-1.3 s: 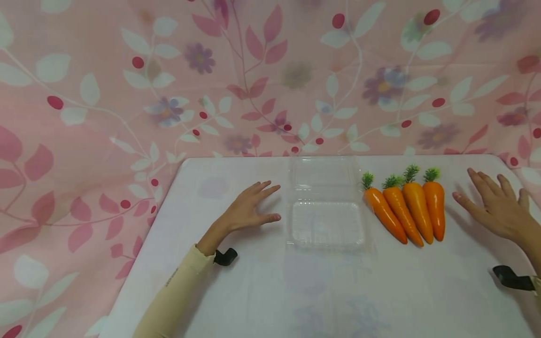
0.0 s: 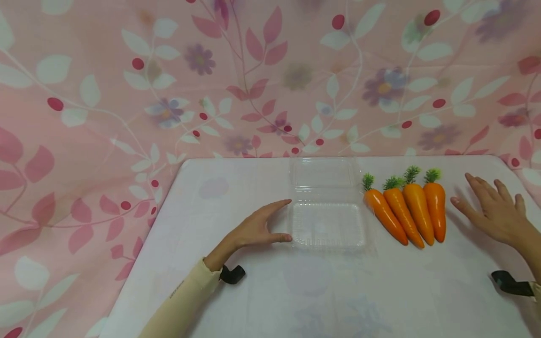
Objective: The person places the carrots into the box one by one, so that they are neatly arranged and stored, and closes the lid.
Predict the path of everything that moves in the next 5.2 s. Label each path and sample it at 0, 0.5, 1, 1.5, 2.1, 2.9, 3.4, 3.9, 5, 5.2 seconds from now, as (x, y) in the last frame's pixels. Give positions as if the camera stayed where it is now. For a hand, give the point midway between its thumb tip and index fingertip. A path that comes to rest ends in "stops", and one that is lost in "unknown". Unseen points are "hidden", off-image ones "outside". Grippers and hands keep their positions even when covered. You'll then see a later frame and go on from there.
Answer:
orange toy carrot: (436, 207) (436, 207) (436, 207) (436, 207) (436, 208) (441, 207) (450, 206) (451, 197) (407, 193) (396, 194)

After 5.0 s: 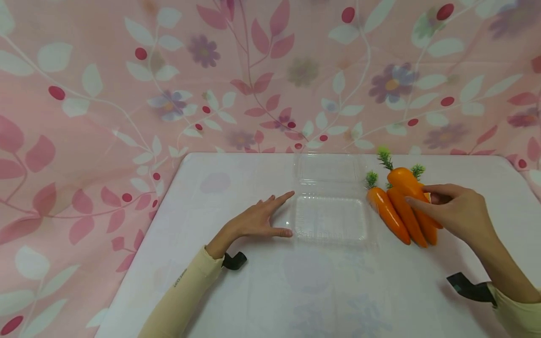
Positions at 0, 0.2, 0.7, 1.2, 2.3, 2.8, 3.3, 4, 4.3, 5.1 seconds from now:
orange toy carrot: (412, 192) (401, 193) (381, 194) (365, 196) (336, 213) (330, 222) (331, 228) stops
right hand: (416, 198) (407, 198) (387, 200) (366, 201) (336, 221) (330, 229) (331, 233) (332, 235) (337, 229) (393, 206)

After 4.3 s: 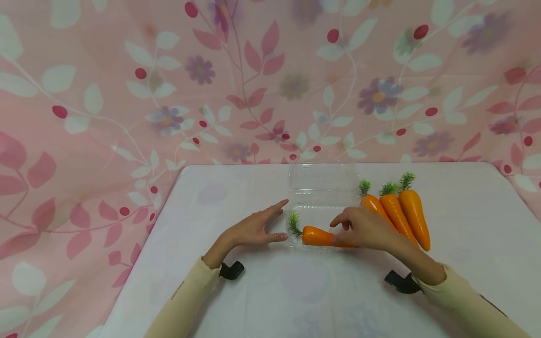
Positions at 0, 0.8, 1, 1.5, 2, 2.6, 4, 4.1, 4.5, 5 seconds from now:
yellow-orange toy carrot: (415, 215) (415, 215) (415, 215) (415, 215) (415, 215) (412, 213) (424, 213) (426, 213) (431, 209) (425, 206)
right hand: (331, 235) (384, 212) (398, 208) (415, 208) (421, 211) (421, 217) (433, 216) (435, 215) (442, 210) (436, 207)

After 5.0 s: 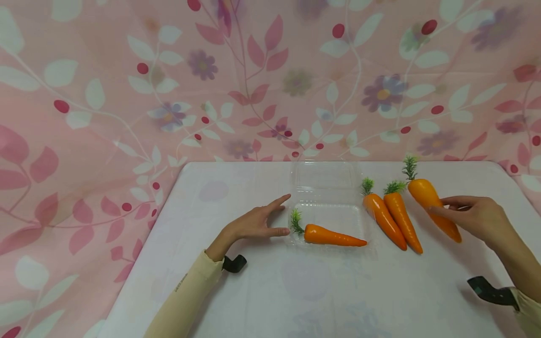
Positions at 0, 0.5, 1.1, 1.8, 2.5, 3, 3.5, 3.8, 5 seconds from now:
yellow-orange toy carrot: (432, 206) (426, 201) (414, 198) (398, 195) (380, 195) (371, 194) (361, 197) (354, 198) (338, 210)
right hand: (440, 207) (433, 203) (420, 201) (403, 198) (385, 199) (374, 199) (365, 202) (357, 203) (339, 216)

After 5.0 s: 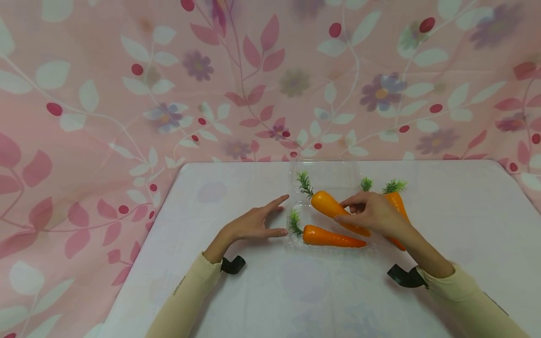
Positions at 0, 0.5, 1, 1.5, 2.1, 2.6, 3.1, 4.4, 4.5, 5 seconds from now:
yellow-orange toy carrot: (336, 211) (333, 216) (330, 220) (329, 222) stops
right hand: (337, 217) (333, 223) (329, 227) (329, 227) (327, 229) (327, 229) (330, 225) (352, 206) (354, 205) (363, 203)

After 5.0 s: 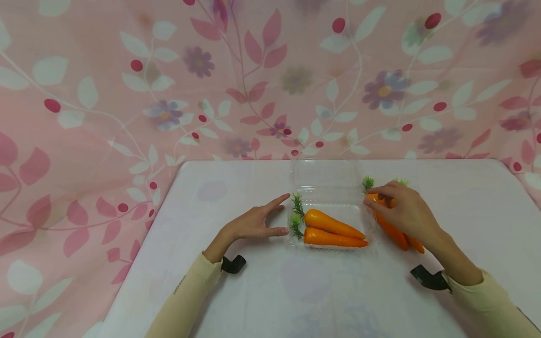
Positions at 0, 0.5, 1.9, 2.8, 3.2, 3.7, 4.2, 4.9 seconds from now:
orange toy carrot: (417, 245) (417, 245) (417, 245) (417, 245) (407, 220) (407, 214) (405, 210) (403, 210)
right hand: (366, 202) (375, 202) (387, 205) (398, 206) (399, 206) (399, 212) (402, 217) (403, 216)

